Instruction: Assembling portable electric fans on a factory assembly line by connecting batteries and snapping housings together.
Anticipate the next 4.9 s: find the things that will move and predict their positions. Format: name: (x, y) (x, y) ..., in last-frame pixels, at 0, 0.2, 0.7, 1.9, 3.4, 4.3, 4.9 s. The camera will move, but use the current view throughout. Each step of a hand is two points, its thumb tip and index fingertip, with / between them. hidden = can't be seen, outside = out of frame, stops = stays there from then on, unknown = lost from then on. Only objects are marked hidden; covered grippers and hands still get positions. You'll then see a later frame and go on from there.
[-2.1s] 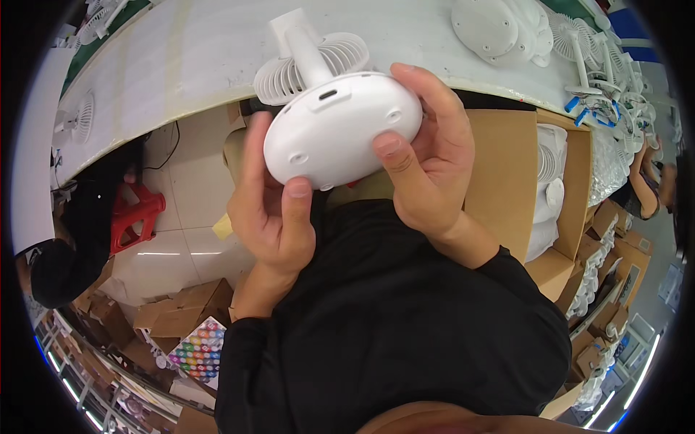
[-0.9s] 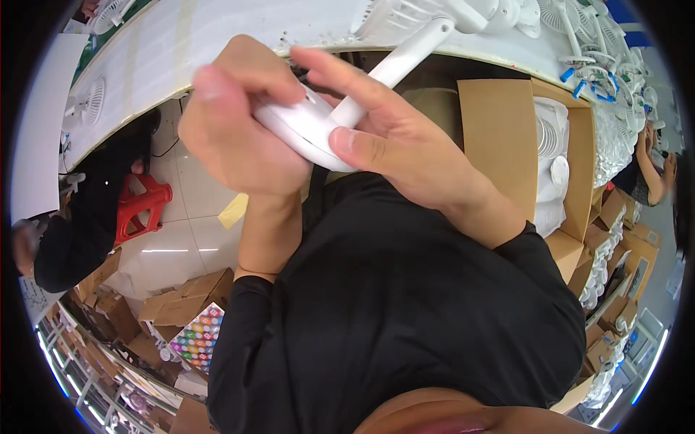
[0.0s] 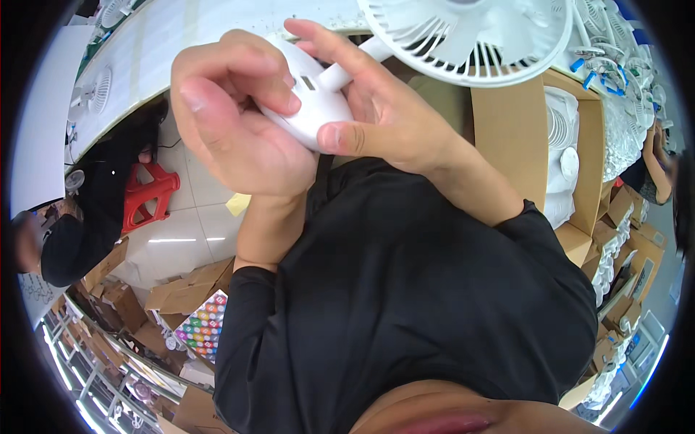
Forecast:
white portable fan: (347, 72) (347, 81) (345, 78) (355, 77) outside hidden hidden
blue cylindrical battery: hidden hidden hidden hidden outside outside (407, 44)
left hand: (184, 87)/(268, 64) (179, 71)/(269, 50) (174, 69)/(268, 55) (205, 107)/(272, 91) (316, 36)/(312, 30) (319, 33)/(315, 28) (341, 20)/(335, 9)
right hand: (317, 145)/(295, 42) (321, 154)/(298, 45) (315, 158)/(290, 47) (321, 195)/(277, 61) outside outside outside

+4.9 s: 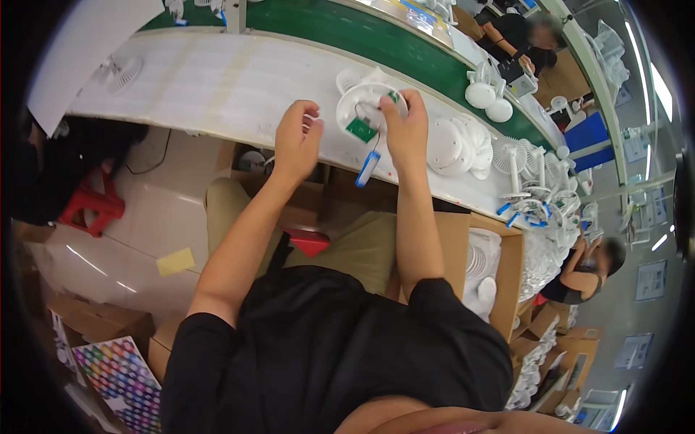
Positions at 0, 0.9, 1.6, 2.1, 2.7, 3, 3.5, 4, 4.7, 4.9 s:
white portable fan: (366, 106) (367, 145) (352, 151) (386, 139) (416, 155) (410, 143) (391, 132) (366, 139) (330, 138) (339, 143)
blue cylindrical battery: (368, 168) (364, 210) (354, 210) (395, 192) (477, 164) (416, 149) (382, 138) (354, 140) (322, 138) (331, 144)
white round base cover: hidden hidden hidden hidden hidden hidden (445, 144) (445, 144) (371, 128) (386, 146)
left hand: (324, 131)/(323, 120) (353, 160)/(354, 147) (330, 152)/(335, 141) (351, 143)/(361, 134) (384, 163)/(394, 155) (376, 153)/(386, 143) (371, 138)/(371, 128) (337, 147)/(334, 140) (297, 146)/(302, 127) (302, 145)/(306, 116)
right hand: (388, 100)/(394, 98) (370, 153)/(359, 141) (357, 145)/(354, 132) (423, 140)/(429, 126) (457, 173)/(467, 163) (434, 168)/(436, 154) (409, 149)/(411, 132) (381, 165)/(385, 134) (378, 149)/(392, 136) (376, 157)/(387, 140)

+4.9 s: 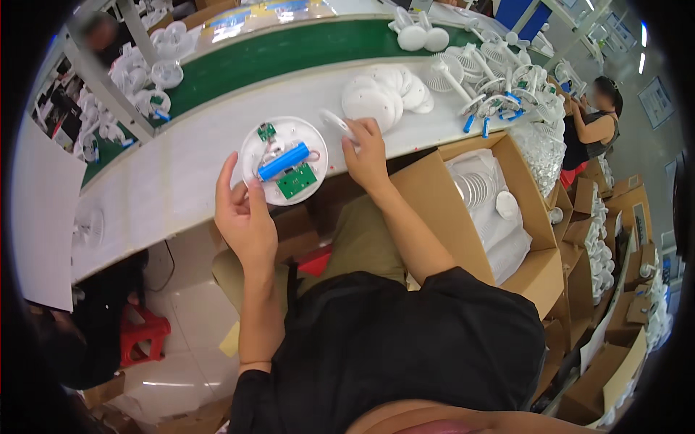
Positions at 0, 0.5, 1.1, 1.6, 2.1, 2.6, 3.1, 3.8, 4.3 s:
white portable fan: (283, 159) (303, 166) (307, 182) (309, 195) (311, 203) (306, 217) (299, 235) (298, 246) (292, 232)
blue cylindrical battery: (283, 162) (305, 169) hidden hidden hidden hidden hidden hidden hidden
white round base cover: (340, 127) (385, 159) (317, 194) (316, 206) (318, 219) (268, 239) (256, 258) (261, 281) (262, 287)
left hand: (254, 183)/(240, 158) (271, 193)/(253, 164) (290, 232)/(259, 195) (299, 254)/(259, 218) (296, 251)/(282, 229) (184, 197)/(230, 205) (207, 226)/(257, 220) (199, 232)/(255, 244) (200, 250)/(266, 245)
right hand: (339, 141)/(339, 120) (403, 150)/(403, 122) (342, 183)/(343, 148) (331, 204)/(332, 159) (324, 231)/(310, 184) (306, 249)/(285, 208) (296, 277)/(259, 216) (292, 303)/(255, 233) (291, 310)/(248, 219)

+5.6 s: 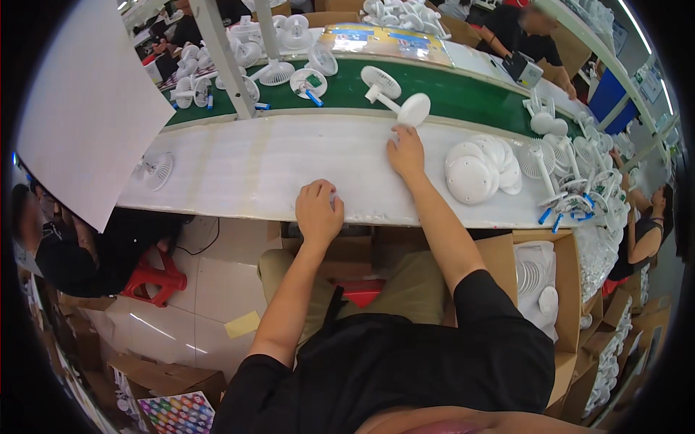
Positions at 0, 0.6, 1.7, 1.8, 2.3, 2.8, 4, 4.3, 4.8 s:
white portable fan: (395, 101) (382, 109) (325, 235) (327, 241) (367, 276) (384, 209) (448, 74) stops
white portable fan: (312, 78) (312, 78) (312, 78) (312, 78) (312, 78) (312, 78) (312, 78) (385, 57) (411, 142)
blue cylindrical battery: (314, 98) (314, 98) (314, 98) (314, 98) (314, 98) (314, 98) (314, 98) (392, 72) (409, 178)
white round base cover: (414, 111) (394, 120) hidden hidden (329, 299) (352, 243) (431, 68) stops
left hand: (336, 201)/(333, 192) (327, 210)/(324, 199) (278, 191)/(313, 183) (262, 197)/(293, 187) (297, 243)/(316, 194) (327, 210)/(345, 200) (308, 86)/(307, 78) (331, 88)/(336, 79) (344, 120)/(352, 111)
right hand: (396, 142)/(398, 132) (393, 114)/(401, 102) (376, 263)/(372, 185) (376, 269)/(360, 215) (356, 351)/(356, 216) (359, 258)/(352, 207) (368, 134)/(372, 133) (372, 132)/(376, 132) (394, 144)/(393, 131)

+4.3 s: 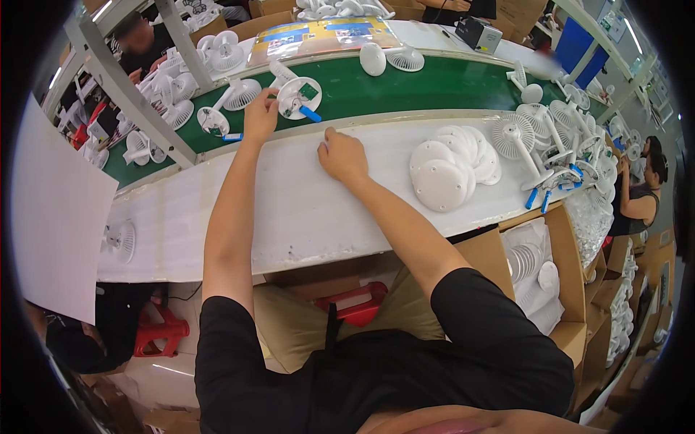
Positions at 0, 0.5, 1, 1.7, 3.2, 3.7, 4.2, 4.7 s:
white portable fan: (296, 94) (293, 305) (367, 356) (329, 379) (345, 343) (343, 331) (343, 351) (347, 338)
blue cylindrical battery: (309, 114) (322, 314) (401, 335) (359, 376) (381, 300) (350, 305) (334, 318) (340, 308)
left hand: (276, 108)/(279, 96) (284, 162)/(290, 148) (346, 248)/(349, 239) (341, 279)/(341, 271) (337, 272)/(334, 262) (335, 266)/(328, 260) (302, 248)/(293, 252) (301, 256)/(298, 256)
right hand: (328, 146)/(333, 143) (348, 167)/(346, 148) (392, 295)/(373, 255) (387, 304)/(388, 254) (400, 301)/(388, 275) (391, 250)/(388, 235) (434, 191)/(436, 175) (441, 186)/(449, 161)

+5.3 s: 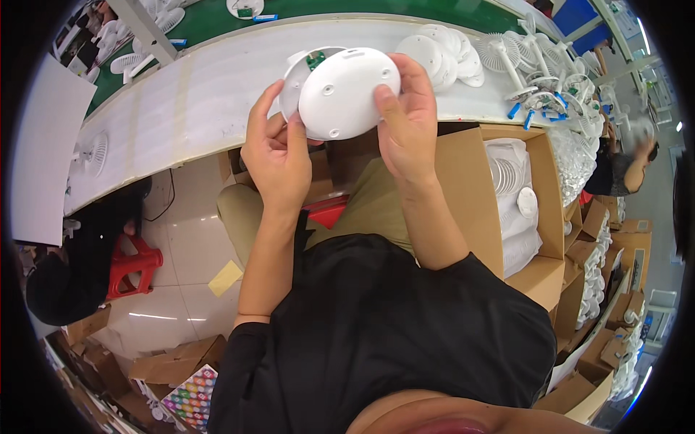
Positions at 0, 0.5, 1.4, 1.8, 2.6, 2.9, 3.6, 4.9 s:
white portable fan: (309, 87) (322, 101) (327, 142) (317, 147) (295, 173) (306, 184) (311, 212) (298, 206)
white round base cover: (349, 93) (319, 109) (329, 156) (316, 162) (288, 209) (277, 228) (268, 246) (256, 250)
left hand: (297, 118)/(286, 88) (304, 152)/(279, 115) (310, 180)/(300, 150) (301, 186)/(296, 150) (224, 148)/(254, 164) (205, 147)/(238, 163) (192, 173)/(231, 182) (187, 225)/(256, 216)
right hand: (381, 91)/(393, 56) (357, 119)/(366, 80) (328, 171)/(323, 138) (311, 183)/(310, 145) (280, 227)/(273, 199) (324, 226)/(289, 175) (318, 257)/(272, 179) (288, 266)/(255, 177)

